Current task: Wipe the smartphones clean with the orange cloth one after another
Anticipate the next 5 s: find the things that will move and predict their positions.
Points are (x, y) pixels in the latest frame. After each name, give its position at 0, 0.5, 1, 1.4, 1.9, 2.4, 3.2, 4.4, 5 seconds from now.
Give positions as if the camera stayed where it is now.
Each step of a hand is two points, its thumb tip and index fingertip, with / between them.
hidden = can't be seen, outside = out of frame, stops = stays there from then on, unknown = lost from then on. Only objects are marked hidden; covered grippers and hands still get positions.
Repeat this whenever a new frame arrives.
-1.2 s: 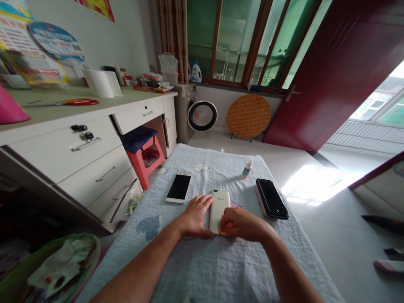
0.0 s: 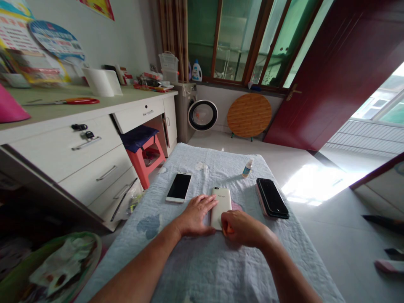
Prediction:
orange cloth: (229, 229) (214, 229) (217, 228) (215, 228) (239, 238) (226, 221) (220, 208) (231, 197) (235, 227)
left hand: (213, 233)/(219, 203) (214, 216)/(219, 203) (213, 217)/(220, 204) (215, 217)/(220, 204) (216, 238)/(220, 203) stops
right hand: (229, 233)/(225, 234) (217, 230)/(213, 224) (220, 229)/(218, 227) (218, 229)/(215, 226) (234, 229)/(232, 228) (224, 225)/(223, 224) (221, 209)/(218, 212) (232, 195)/(229, 198) (234, 215)/(231, 218)

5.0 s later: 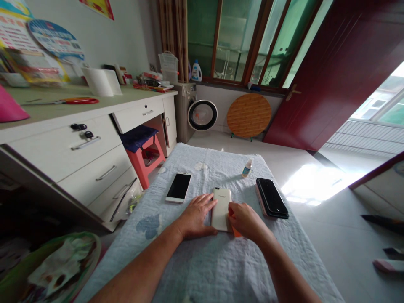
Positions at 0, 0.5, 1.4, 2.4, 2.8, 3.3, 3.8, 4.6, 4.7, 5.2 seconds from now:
orange cloth: (235, 227) (230, 239) (224, 224) (221, 193) (229, 199) (229, 196) (227, 190) (215, 189) stops
right hand: (233, 214)/(231, 218) (226, 227)/(224, 230) (226, 225)/(224, 229) (223, 194)/(219, 196) (230, 197)/(229, 203) (231, 195)/(230, 198) (229, 188)/(227, 192) (217, 187)/(213, 188) stops

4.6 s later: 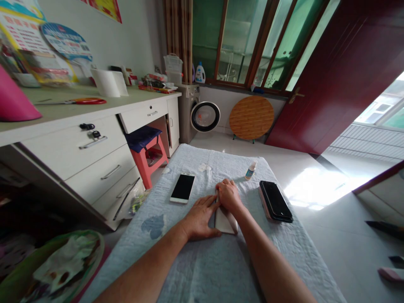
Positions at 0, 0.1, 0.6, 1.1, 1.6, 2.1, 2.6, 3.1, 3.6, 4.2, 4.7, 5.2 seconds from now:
orange cloth: (218, 190) (218, 189) (219, 189) (226, 189) (217, 189) (229, 190) (234, 195) (238, 208) (240, 227) (235, 236) (227, 205) (223, 209)
right hand: (220, 189)/(216, 189) (219, 188)/(215, 187) (220, 189)/(216, 188) (227, 190)/(223, 187) (219, 190)/(214, 188) (231, 190)/(227, 189) (236, 195)/(233, 194) (239, 209)/(235, 207) (240, 222)/(234, 222) (231, 229)/(228, 233) (228, 204)/(225, 208) (223, 210)/(219, 216)

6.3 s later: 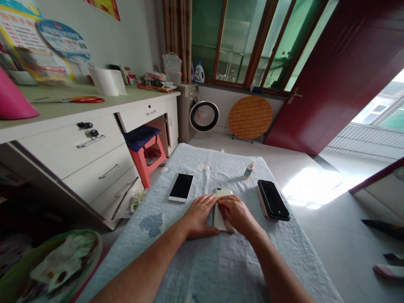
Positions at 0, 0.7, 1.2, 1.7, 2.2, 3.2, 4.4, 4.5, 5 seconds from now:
orange cloth: (222, 207) (225, 195) (225, 192) (218, 188) (216, 198) (219, 186) (218, 199) (217, 197) (228, 191)
left hand: (217, 235)/(220, 199) (218, 234)/(221, 203) (222, 234)/(226, 218) (222, 234)/(225, 216) (223, 233)/(224, 217) (224, 234)/(225, 216) (222, 233)/(229, 214) (222, 233)/(228, 214) (223, 233)/(225, 216)
right hand: (221, 205)/(216, 209) (226, 198)/(221, 198) (227, 193)/(224, 196) (220, 187)/(216, 189) (216, 198)/(213, 200) (220, 189)/(216, 189) (220, 199)/(215, 204) (219, 196)/(215, 200) (229, 191)/(226, 191)

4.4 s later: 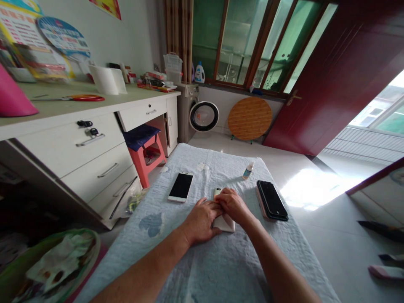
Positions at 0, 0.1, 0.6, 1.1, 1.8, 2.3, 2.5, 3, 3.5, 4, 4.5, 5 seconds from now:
orange cloth: (217, 199) (217, 197) (227, 191) (231, 208) (223, 195) (230, 194) (230, 199) (230, 216) (223, 196) (218, 204) (215, 201) (215, 202)
left hand: (222, 233)/(228, 214) (222, 233)/(227, 214) (222, 233)/(224, 216) (222, 231)/(224, 216) (221, 230)/(225, 216) (222, 231)/(225, 216) (222, 231)/(225, 215) (222, 231)/(224, 217) (220, 229)/(224, 201) (219, 231)/(218, 188) (219, 231)/(216, 187) (220, 231)/(215, 186)
right hand: (220, 199)/(215, 204) (219, 197)/(214, 200) (229, 191)/(226, 192) (233, 211)/(228, 212) (224, 195)/(220, 196) (231, 192)/(229, 195) (232, 199)/(230, 201) (231, 218)/(228, 219) (224, 195)/(221, 198) (217, 202)/(213, 204) (213, 207)/(210, 207) (214, 205)/(210, 206)

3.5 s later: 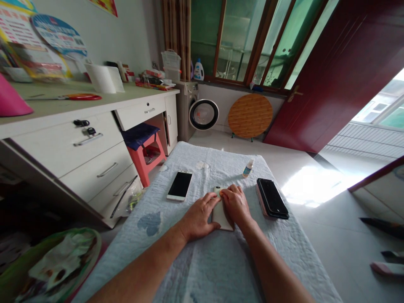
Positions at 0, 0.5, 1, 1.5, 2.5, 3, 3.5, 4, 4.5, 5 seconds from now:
orange cloth: (223, 194) (217, 202) (215, 200) (215, 200) (213, 212) (219, 194) (218, 194) (214, 221) (215, 233) (224, 227)
left hand: (219, 227)/(224, 200) (219, 230)/(217, 187) (219, 230)/(215, 185) (219, 229)/(214, 185) (220, 231)/(216, 189) (221, 231)/(217, 190) (220, 230)/(217, 187) (219, 235)/(220, 201) (216, 244)/(221, 202) (218, 245)/(221, 203)
right hand: (223, 193)/(221, 197) (217, 201)/(212, 203) (212, 206)/(209, 206) (213, 203)/(209, 205) (215, 211)/(209, 213) (220, 194)/(217, 196) (212, 204)/(209, 203) (212, 221)/(209, 223) (215, 233)/(211, 238) (226, 230)/(224, 232)

